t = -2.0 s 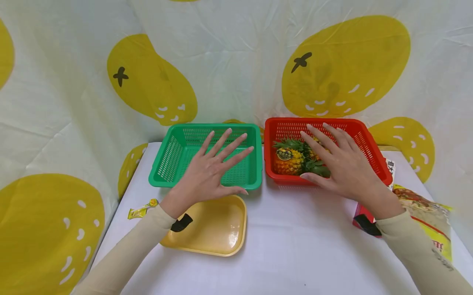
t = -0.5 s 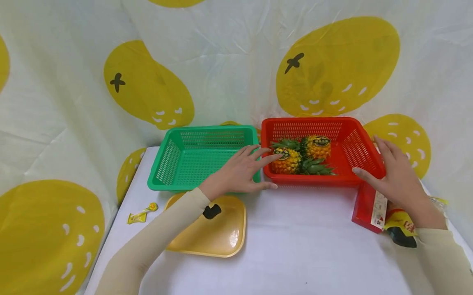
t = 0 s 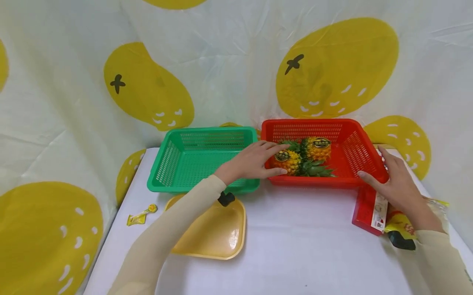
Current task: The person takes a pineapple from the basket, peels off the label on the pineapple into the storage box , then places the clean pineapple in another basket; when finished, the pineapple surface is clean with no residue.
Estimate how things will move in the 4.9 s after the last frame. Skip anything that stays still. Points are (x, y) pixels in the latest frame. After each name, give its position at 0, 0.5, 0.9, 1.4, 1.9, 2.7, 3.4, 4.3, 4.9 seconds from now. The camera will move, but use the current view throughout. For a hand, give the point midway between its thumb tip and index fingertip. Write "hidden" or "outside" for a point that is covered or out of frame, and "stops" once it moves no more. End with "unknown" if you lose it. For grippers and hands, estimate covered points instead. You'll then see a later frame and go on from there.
left hand: (293, 159) (302, 157) (304, 158) (306, 157) (304, 163) (300, 163) (301, 165) (303, 161) (302, 157)

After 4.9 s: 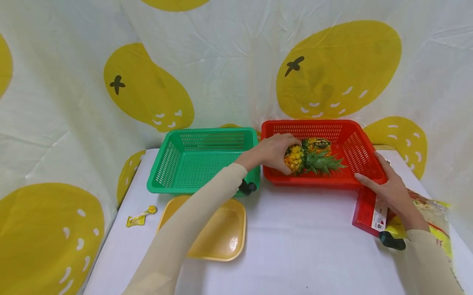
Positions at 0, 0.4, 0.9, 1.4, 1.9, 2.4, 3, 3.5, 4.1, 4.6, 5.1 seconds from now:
small pineapple with green crown: (302, 159) (302, 158) (301, 160) (305, 171) (311, 195) (312, 211) (307, 217) (305, 221) stops
black and gold oval label: hidden hidden hidden hidden hidden (298, 203) (294, 208) (292, 212) stops
left hand: (302, 159) (302, 158) (302, 160) (306, 171) (314, 196) (315, 211) (310, 216) (306, 219) stops

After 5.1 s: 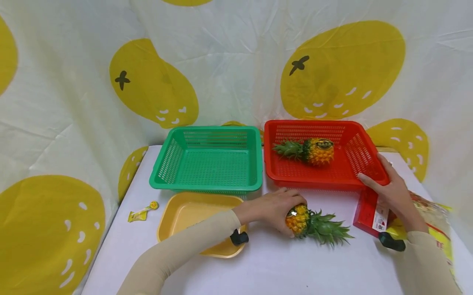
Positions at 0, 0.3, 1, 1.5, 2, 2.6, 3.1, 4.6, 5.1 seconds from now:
left hand: (306, 221) (306, 222) (305, 222) (306, 222) (305, 223) (305, 222) (304, 220) (292, 205) (290, 207)
right hand: (378, 166) (378, 166) (353, 165) (332, 183) (320, 197) (308, 205) (304, 215) stops

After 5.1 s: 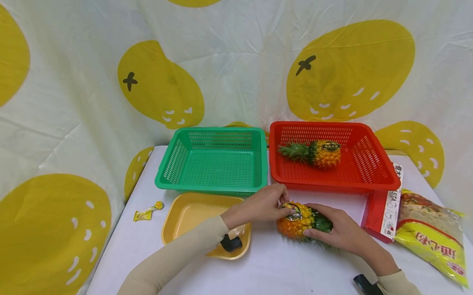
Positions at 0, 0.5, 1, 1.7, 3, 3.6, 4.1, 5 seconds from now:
black and gold oval label: (292, 214) (291, 212) (285, 211) (267, 210) (237, 218) (235, 223) (233, 224) (231, 224)
left hand: (295, 209) (294, 205) (288, 204) (269, 205) (240, 214) (240, 218) (237, 220) (231, 221)

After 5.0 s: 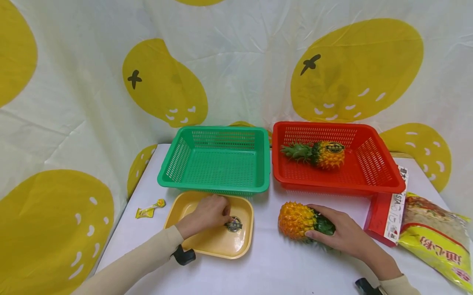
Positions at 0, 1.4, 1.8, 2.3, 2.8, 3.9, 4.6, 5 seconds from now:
left hand: (233, 220) (258, 220) (276, 223) (295, 222) (310, 221) (311, 223) (315, 226) (314, 226)

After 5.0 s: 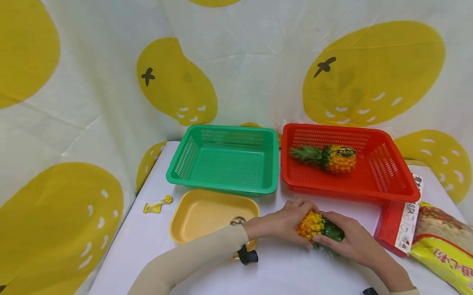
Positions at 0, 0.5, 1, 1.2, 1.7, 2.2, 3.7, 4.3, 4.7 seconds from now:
left hand: (322, 230) (322, 232) (322, 233) (322, 233) (323, 233) (323, 233) (322, 233) (324, 234) (322, 221)
right hand: (321, 225) (331, 219) (362, 201) (377, 192) (402, 180) stops

